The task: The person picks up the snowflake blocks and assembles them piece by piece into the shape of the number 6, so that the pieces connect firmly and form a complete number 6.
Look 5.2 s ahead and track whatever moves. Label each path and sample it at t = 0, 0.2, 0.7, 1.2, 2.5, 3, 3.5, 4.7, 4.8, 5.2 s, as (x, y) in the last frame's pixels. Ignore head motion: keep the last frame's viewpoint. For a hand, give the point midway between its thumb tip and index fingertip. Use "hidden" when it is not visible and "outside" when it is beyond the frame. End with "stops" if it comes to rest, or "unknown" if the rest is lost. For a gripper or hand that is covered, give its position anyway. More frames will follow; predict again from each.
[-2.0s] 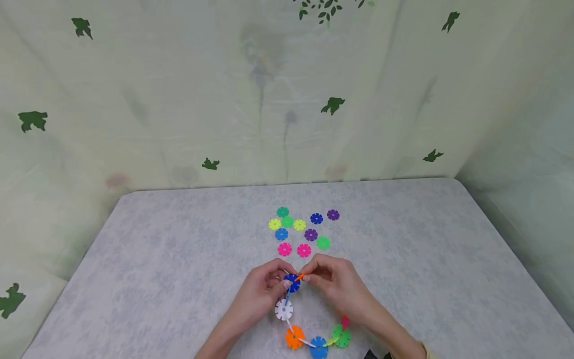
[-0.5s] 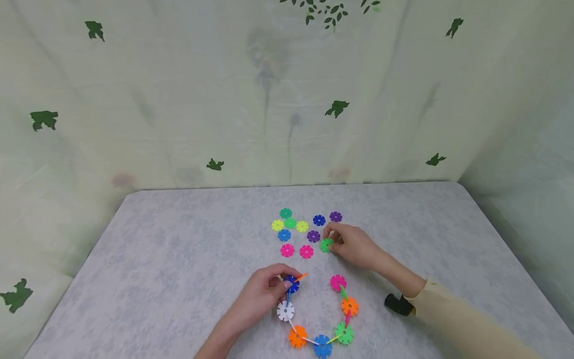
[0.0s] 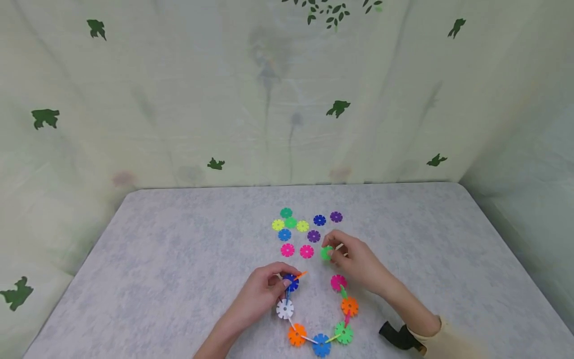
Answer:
green snowflake block: (326, 253) (321, 259) (314, 264) (311, 266) (301, 278) (299, 279) stops
purple snowflake block: (336, 216) (336, 216) (336, 216) (336, 216) (336, 216) (336, 216) (339, 219) (323, 261) (319, 266) (309, 276)
right hand: (318, 251) (313, 257) (307, 260) (305, 262) (295, 272) (328, 227) (330, 220) (317, 260) (312, 266) (304, 276)

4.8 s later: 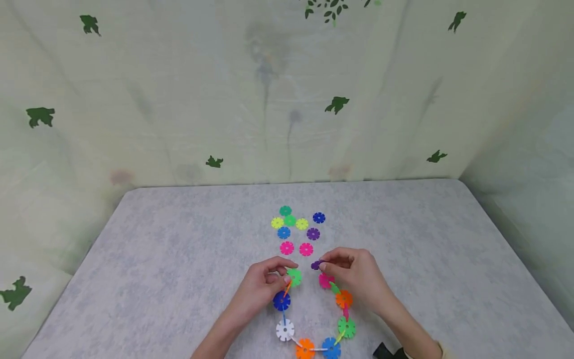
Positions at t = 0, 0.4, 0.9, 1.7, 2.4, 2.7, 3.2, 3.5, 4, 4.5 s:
multicolored snowflake block assembly: (315, 320) (317, 320) (318, 322) (314, 314) (306, 297) (306, 300) (304, 302) (304, 305) (307, 308) (308, 309)
purple snowflake block: (317, 264) (307, 274) (307, 280) (305, 272) (304, 269) (304, 270) (303, 273) (300, 274) (305, 274) (305, 275)
right hand: (311, 264) (303, 275) (300, 280) (315, 272) (309, 261) (306, 266) (304, 268) (306, 261) (311, 232) (307, 238)

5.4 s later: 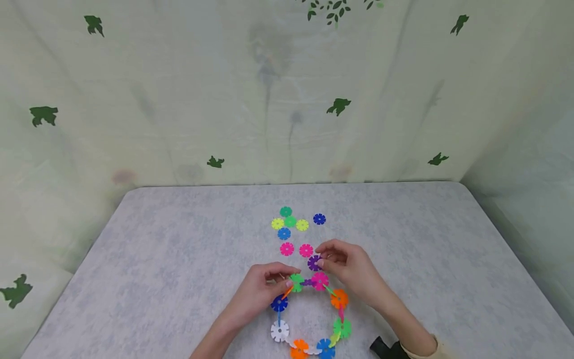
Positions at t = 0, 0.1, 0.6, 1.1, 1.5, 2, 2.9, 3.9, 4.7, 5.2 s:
multicolored snowflake block assembly: (309, 317) (309, 318) (309, 320) (306, 328) (302, 328) (300, 324) (302, 323) stops
purple snowflake block: (308, 282) (308, 284) (308, 285) (309, 294) (306, 294) (305, 291) stops
purple snowflake block: (315, 262) (312, 264) (307, 274) (305, 281) (303, 282) (302, 280) stops
pink snowflake block: (306, 250) (306, 250) (306, 250) (306, 250) (306, 250) (306, 250) (306, 250) (314, 254) (311, 264) (309, 267)
right hand: (308, 259) (306, 262) (302, 274) (299, 278) (299, 279) (299, 280) (303, 255) (306, 252) (302, 263) (300, 266)

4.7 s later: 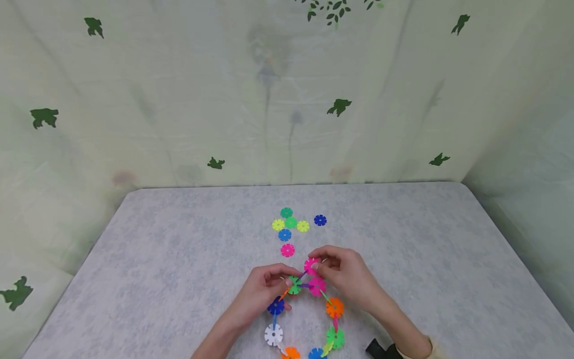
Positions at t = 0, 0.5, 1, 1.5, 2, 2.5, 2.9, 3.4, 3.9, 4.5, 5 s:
dark blue snowflake block: (320, 220) (320, 220) (320, 220) (320, 220) (320, 220) (321, 222) (325, 225) (325, 245) (320, 258) stops
right hand: (303, 264) (300, 267) (298, 260) (309, 234) (312, 219) (312, 222) (315, 225) (316, 244) (313, 256) stops

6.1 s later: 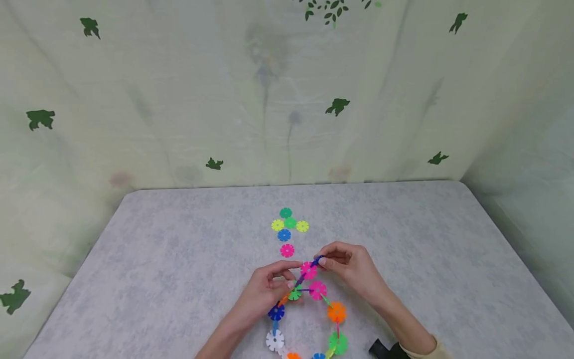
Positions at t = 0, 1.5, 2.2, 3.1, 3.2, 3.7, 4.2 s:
green snowflake block: (294, 291) (285, 296) (286, 296) (287, 300) (288, 301) (286, 303) (283, 307)
purple snowflake block: (306, 290) (297, 291) (298, 291) (299, 296) (299, 296) (298, 297) (294, 300)
purple snowflake block: (300, 280) (289, 284) (291, 284) (293, 288) (293, 289) (290, 290) (287, 294)
pink snowflake block: (309, 270) (295, 271) (297, 271) (300, 276) (299, 277) (297, 277) (292, 282)
dark blue snowflake block: (316, 261) (301, 260) (304, 261) (306, 265) (306, 265) (302, 266) (298, 270)
yellow snowflake block: (302, 226) (303, 228) (313, 238) (312, 256) (312, 256) (308, 257) (303, 261)
right hand: (309, 260) (294, 228) (303, 238) (304, 254) (304, 255) (302, 253) (295, 248)

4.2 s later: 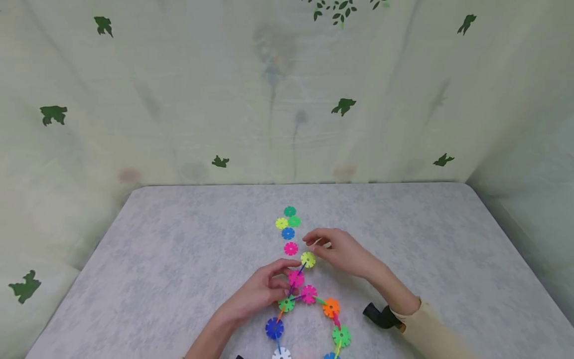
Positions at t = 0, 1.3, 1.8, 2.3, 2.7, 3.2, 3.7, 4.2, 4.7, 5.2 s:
pink snowflake block: (291, 248) (308, 241) (324, 250) (322, 254) (318, 255) (318, 254) (319, 254) (320, 253) (317, 256) (315, 258)
right hand: (299, 246) (299, 244) (315, 250) (314, 255) (309, 257) (309, 257) (310, 254) (310, 253) (308, 256) (307, 259)

